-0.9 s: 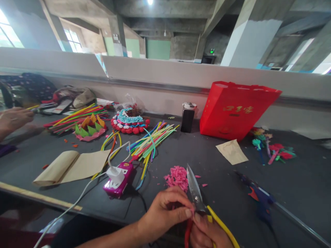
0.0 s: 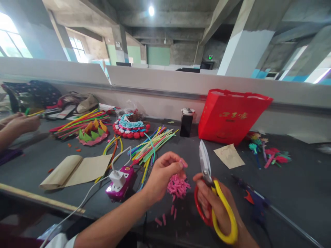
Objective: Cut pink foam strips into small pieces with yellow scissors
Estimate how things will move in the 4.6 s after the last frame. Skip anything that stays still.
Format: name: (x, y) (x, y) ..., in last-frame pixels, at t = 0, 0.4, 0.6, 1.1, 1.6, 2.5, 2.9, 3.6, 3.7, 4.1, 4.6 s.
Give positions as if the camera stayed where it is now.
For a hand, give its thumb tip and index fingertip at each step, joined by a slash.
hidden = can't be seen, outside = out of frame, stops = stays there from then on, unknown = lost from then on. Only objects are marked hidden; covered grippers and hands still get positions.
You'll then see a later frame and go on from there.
yellow-handled scissors: (209, 183) (210, 155) (195, 163) (196, 156) stops
short pink foam strip: (184, 164) (185, 146) (182, 147) (188, 137) (194, 136) (192, 139) stops
left hand: (184, 165)/(182, 166) (187, 144)/(185, 144) (183, 146)/(180, 145) (190, 138)/(187, 137) (197, 138)/(194, 138) (196, 140)/(194, 140) stops
right hand: (199, 181)/(194, 180) (200, 152)/(198, 150) (190, 160)/(189, 155) (191, 156)/(193, 150) (194, 154)/(197, 149) (197, 156)/(197, 149) (197, 156)/(196, 150) stops

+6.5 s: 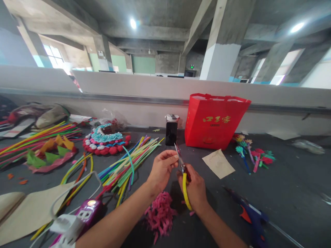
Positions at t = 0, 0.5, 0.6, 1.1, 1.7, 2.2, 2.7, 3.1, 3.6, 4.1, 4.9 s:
yellow-handled scissors: (184, 170) (185, 170) (184, 170) (184, 170) (184, 170) (184, 172) (184, 172) (186, 171) (183, 172) (188, 170) (196, 168)
pile of pink foam pieces: (160, 214) (160, 214) (160, 214) (160, 214) (160, 214) (160, 214) (160, 214) (160, 214) (160, 214) (160, 214) (169, 216)
left hand: (180, 157)/(177, 155) (180, 157)/(179, 156) (180, 157)/(179, 157) (180, 158)/(179, 158) (178, 156)/(177, 157) (180, 157)/(179, 158) (180, 158)/(178, 159) (176, 154)/(175, 156) (178, 156)/(176, 156) (174, 157)/(175, 157) (178, 244)/(179, 201)
right hand: (180, 173)/(180, 169) (181, 172)/(180, 169) (180, 172)/(179, 169) (181, 173)/(179, 170) (179, 173)/(179, 170) (179, 173)/(177, 170) (179, 173)/(177, 172) (181, 170)/(181, 169) (180, 173)/(179, 171) (182, 170)/(183, 166) (189, 167)/(190, 163)

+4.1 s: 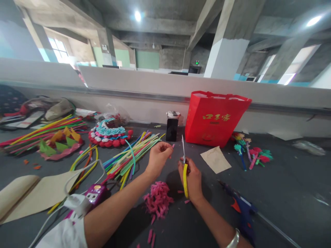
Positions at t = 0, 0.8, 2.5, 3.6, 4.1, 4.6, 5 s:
yellow-handled scissors: (185, 163) (193, 162) (192, 163) (181, 165) (176, 166) stops
pile of pink foam pieces: (158, 199) (165, 202) (168, 153) (163, 152) stops
left hand: (173, 150)/(173, 150) (172, 225)/(175, 190) (169, 161)/(171, 158) (169, 158)/(168, 158) (166, 156)/(165, 155) stops
right hand: (180, 162)/(181, 160) (186, 160)/(187, 157) (186, 161)/(186, 158) (178, 166)/(178, 160) (176, 171)/(174, 161) (176, 172)/(173, 164) (176, 171)/(173, 165)

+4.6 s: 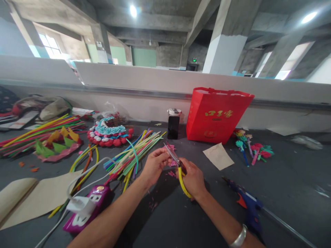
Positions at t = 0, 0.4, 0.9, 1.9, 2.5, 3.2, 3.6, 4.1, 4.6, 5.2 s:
yellow-handled scissors: (179, 165) (179, 166) (179, 166) (180, 165) (189, 162) (190, 162) (192, 161) (191, 163) stops
short pink foam strip: (169, 154) (169, 155) (169, 155) (172, 159) (175, 161) hidden hidden hidden hidden hidden
left hand: (171, 154)/(170, 154) (170, 154)/(170, 153) (171, 155)/(170, 154) (174, 157)/(172, 157) (177, 160)/(175, 160) (177, 169)/(180, 172) (178, 166)/(178, 168) (178, 169)/(178, 170) (176, 171)/(177, 172) (177, 167)/(177, 167)
right hand: (180, 170)/(177, 161) (180, 169)/(176, 163) (180, 169)/(176, 163) (179, 169)/(176, 162) (183, 162)/(185, 157) (181, 164)/(183, 157) (184, 163)/(184, 157) (183, 164)/(181, 167) (183, 165)/(180, 167) (181, 164)/(181, 158)

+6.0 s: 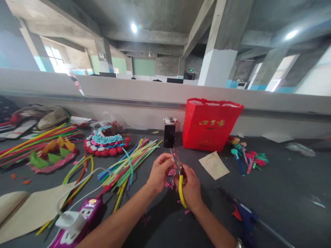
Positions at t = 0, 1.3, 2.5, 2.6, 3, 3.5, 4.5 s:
left hand: (175, 160)/(173, 161) (172, 160)/(170, 161) (171, 160)/(169, 161) (171, 160)/(169, 161) (171, 160)/(170, 161) (172, 161)/(170, 161) (177, 175)/(178, 177)
right hand: (177, 175)/(178, 165) (177, 175)/(177, 167) (177, 178)/(174, 171) (177, 178)/(174, 172) (176, 178)/(174, 173) (176, 177)/(174, 176) (178, 171)/(177, 170)

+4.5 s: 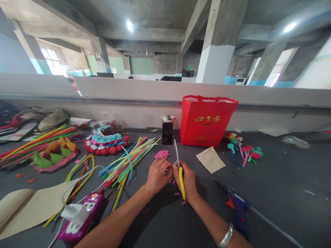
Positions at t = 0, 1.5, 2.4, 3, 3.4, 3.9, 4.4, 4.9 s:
yellow-handled scissors: (180, 167) (176, 170) (170, 171) (171, 171) (171, 171) (171, 170) (170, 171) (178, 166)
left hand: (173, 169)/(174, 171) (164, 161)/(162, 165) (163, 159)/(162, 162) (163, 159)/(163, 162) (163, 159)/(163, 163) (162, 159)/(163, 163) (162, 159)/(163, 163) (158, 161)/(158, 164)
right hand: (174, 165)/(173, 165) (169, 171)/(169, 169) (168, 174)/(168, 169) (168, 174)/(168, 170) (168, 174)/(168, 171) (168, 172)/(169, 169) (168, 173)/(168, 171) (173, 166)/(174, 166)

